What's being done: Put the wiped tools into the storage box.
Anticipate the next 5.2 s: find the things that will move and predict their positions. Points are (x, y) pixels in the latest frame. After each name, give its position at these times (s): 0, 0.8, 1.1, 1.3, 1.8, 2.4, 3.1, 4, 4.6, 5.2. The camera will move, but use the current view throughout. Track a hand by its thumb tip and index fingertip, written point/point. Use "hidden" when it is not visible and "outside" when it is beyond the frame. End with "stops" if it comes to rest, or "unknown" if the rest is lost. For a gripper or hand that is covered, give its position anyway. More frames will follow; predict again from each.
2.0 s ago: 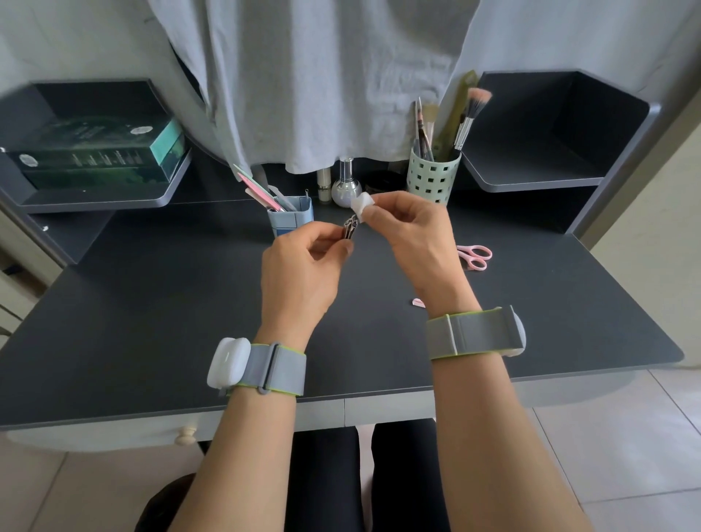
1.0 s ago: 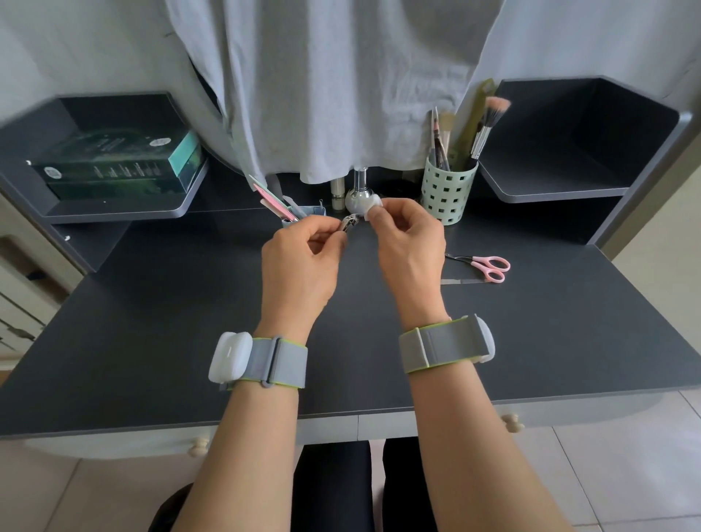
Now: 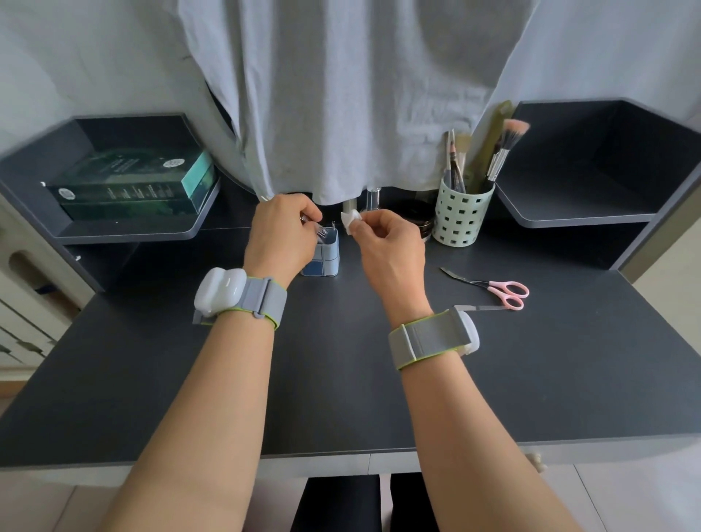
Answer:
small white wipe: (349, 219) (354, 227) (364, 229) (372, 227) (441, 228) (487, 237) (507, 241) (444, 271) (427, 268) (449, 258)
metal nail file: (479, 308) (479, 308) (479, 308) (479, 308) (481, 309) (483, 310) (486, 306) (439, 268) (428, 275) (417, 278)
left hand: (308, 220)/(320, 217) (326, 229)/(336, 230) (333, 222)/(342, 224) (349, 221)/(359, 226) (422, 259)/(421, 273) (466, 303)/(460, 308) (466, 305)/(466, 301) (415, 282)/(416, 288) (409, 288)/(410, 299) (395, 289)/(400, 295)
right hand: (358, 220)/(354, 222) (361, 224)/(357, 232) (370, 228)/(366, 233) (379, 225)/(374, 230) (450, 228)/(441, 233) (498, 239)/(487, 239) (514, 242)/(504, 244) (448, 267)/(442, 276) (423, 266)/(417, 285) (443, 255)/(438, 271)

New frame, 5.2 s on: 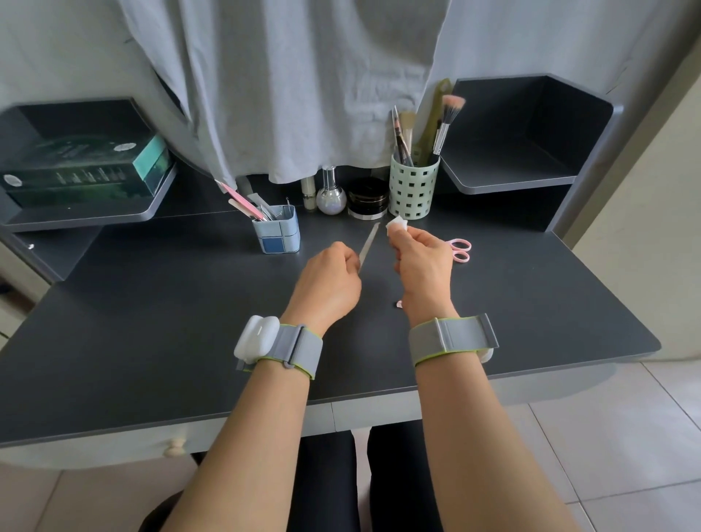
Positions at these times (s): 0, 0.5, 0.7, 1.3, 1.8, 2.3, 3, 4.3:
small white wipe: (396, 224) (370, 233) (375, 233) (369, 242) (356, 248) (350, 236) (329, 216) (360, 211)
metal nail file: (368, 243) (364, 231) (370, 228) (359, 259) (349, 233) hidden hidden hidden
left hand: (349, 255)/(355, 262) (349, 246)/(352, 252) (353, 243)/(356, 251) (358, 220)/(359, 226) (340, 202)/(345, 212) (314, 189)/(316, 198) (273, 181)/(276, 189) (326, 197)/(325, 204)
right hand: (391, 221)/(388, 236) (361, 236)/(357, 247) (365, 236)/(359, 248) (358, 248)/(354, 262) (346, 250)/(355, 272) (348, 231)/(355, 261) (328, 213)/(336, 241) (359, 214)/(368, 237)

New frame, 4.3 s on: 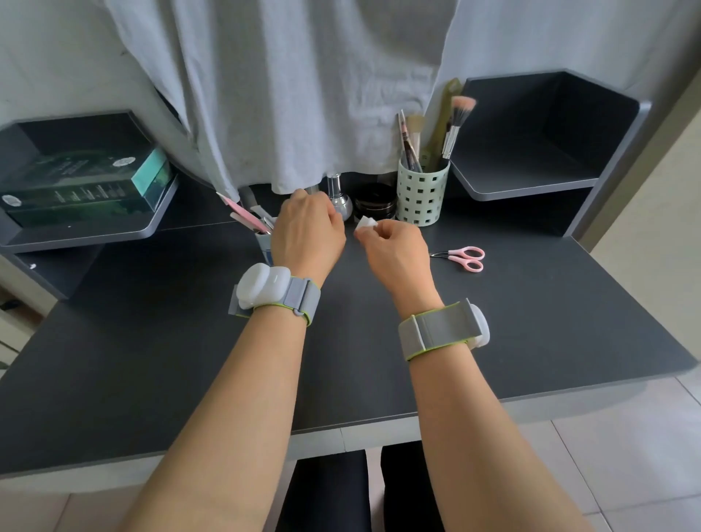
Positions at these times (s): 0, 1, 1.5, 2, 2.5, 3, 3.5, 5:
small white wipe: (366, 223) (475, 218) (492, 221) (483, 223) (457, 223) (414, 224) (380, 234) (349, 230)
small pink-handled scissors: (459, 257) (459, 257) (471, 259) (459, 252) (414, 232) (371, 221) (322, 227) (327, 262)
left hand: (330, 208)/(330, 215) (450, 251)/(448, 249) (468, 259)/(464, 252) (462, 257)/(447, 258) (434, 242)/(411, 229) (396, 225)/(368, 212) (348, 230)/(330, 221) (336, 286)/(319, 252)
right hand: (365, 225)/(375, 250) (477, 222)/(465, 241) (493, 225)/(480, 244) (483, 229)/(472, 248) (455, 228)/(450, 249) (415, 226)/(414, 253) (381, 238)/(379, 263) (346, 229)/(339, 253)

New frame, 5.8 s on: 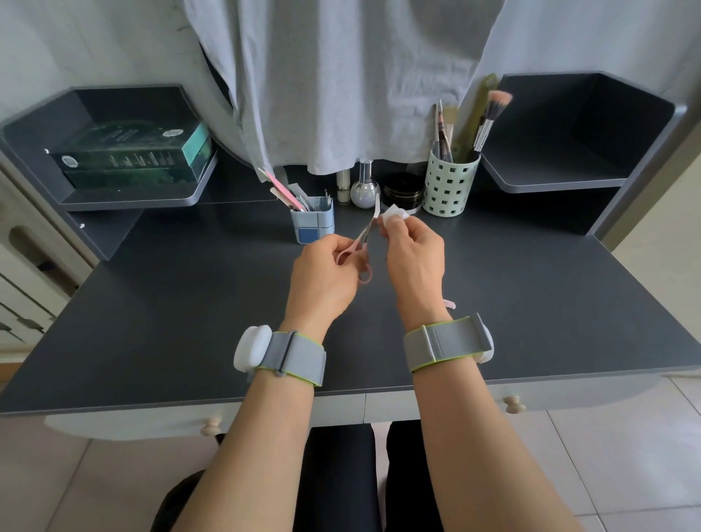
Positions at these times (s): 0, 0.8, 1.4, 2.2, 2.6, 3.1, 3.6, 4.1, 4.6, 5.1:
small white wipe: (394, 213) (372, 238) (365, 235) (373, 229) (374, 230) (370, 235) (374, 226) (382, 223) (365, 236) (363, 229)
left hand: (363, 246)/(363, 249) (365, 254)/(351, 248) (364, 254)/(352, 248) (374, 259)/(358, 254) (369, 253)/(355, 249) (364, 257)/(361, 253) (370, 253)/(358, 252) (371, 268)/(354, 262) stops
right hand: (395, 216)/(380, 235) (377, 245)/(362, 251) (364, 237)/(355, 248) (367, 228)/(364, 238) (368, 231)/(362, 242) (357, 243)/(352, 249) (361, 231)/(356, 238) (370, 222)/(365, 227) (368, 224)/(366, 231) (371, 219)/(373, 224)

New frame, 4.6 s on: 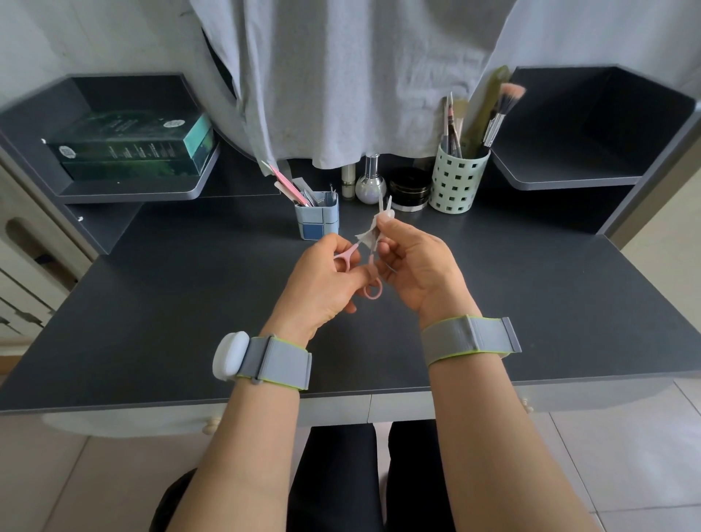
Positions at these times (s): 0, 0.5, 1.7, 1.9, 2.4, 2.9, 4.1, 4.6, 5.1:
small white wipe: (372, 233) (371, 226) (387, 203) (400, 209) (393, 250) (391, 290) hidden hidden hidden
small pink-handled scissors: (367, 250) (369, 251) (362, 246) (360, 239) (375, 238) (378, 239) (409, 250) (409, 261) (409, 265)
small pink scissor cap: hidden hidden hidden hidden hidden hidden (440, 300) (437, 223) (429, 218)
left hand: (375, 268)/(356, 260) (378, 267)/(360, 262) (366, 269)/(350, 262) (368, 260)/(351, 255) (383, 257)/(366, 251) (385, 259)/(369, 251) (413, 270)/(398, 264) (413, 284)/(398, 276) (415, 289)/(400, 280)
right hand: (375, 220)/(373, 228) (379, 216)/(381, 221) (389, 188)/(394, 200) (403, 197)/(408, 204) (391, 237)/(397, 246) (395, 272)/(391, 270) (441, 299)/(448, 293) (436, 217)/(437, 218) (435, 207)/(434, 210)

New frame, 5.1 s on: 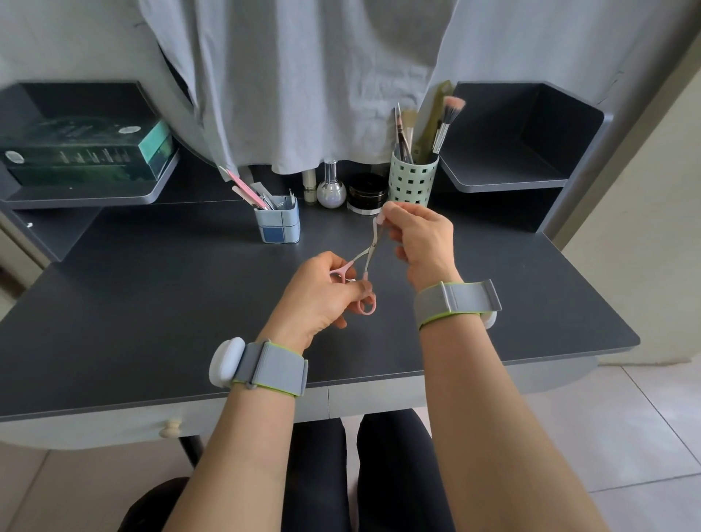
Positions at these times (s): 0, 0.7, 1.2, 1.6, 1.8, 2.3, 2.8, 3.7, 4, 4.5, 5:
small pink-handled scissors: (361, 262) (360, 259) (358, 261) (358, 261) (356, 260) (326, 243) (300, 221) (255, 175) (253, 169) (262, 169) (282, 178)
small pink scissor cap: (380, 218) (376, 219) (375, 227) (375, 228) (372, 227) (345, 210) (315, 186) (288, 179) (279, 186) hidden hidden
left hand: (367, 284)/(354, 277) (367, 281)/(351, 277) (365, 283)/(349, 278) (366, 282)/(350, 278) (362, 279)/(350, 273) (321, 258)/(325, 254) (303, 241)/(302, 231) (255, 183)/(256, 169) (249, 174)/(256, 163) (257, 163)/(259, 147) (265, 172)/(274, 169)
right hand: (384, 208)/(384, 211) (380, 208)/(378, 214) (379, 216)/(375, 225) (386, 218)/(376, 222) (385, 219)/(375, 221) (363, 207)/(353, 207) (339, 192)/(333, 200) (304, 170)/(296, 179) (298, 169)/(291, 174) (307, 176)/(301, 182) (317, 182)/(308, 189)

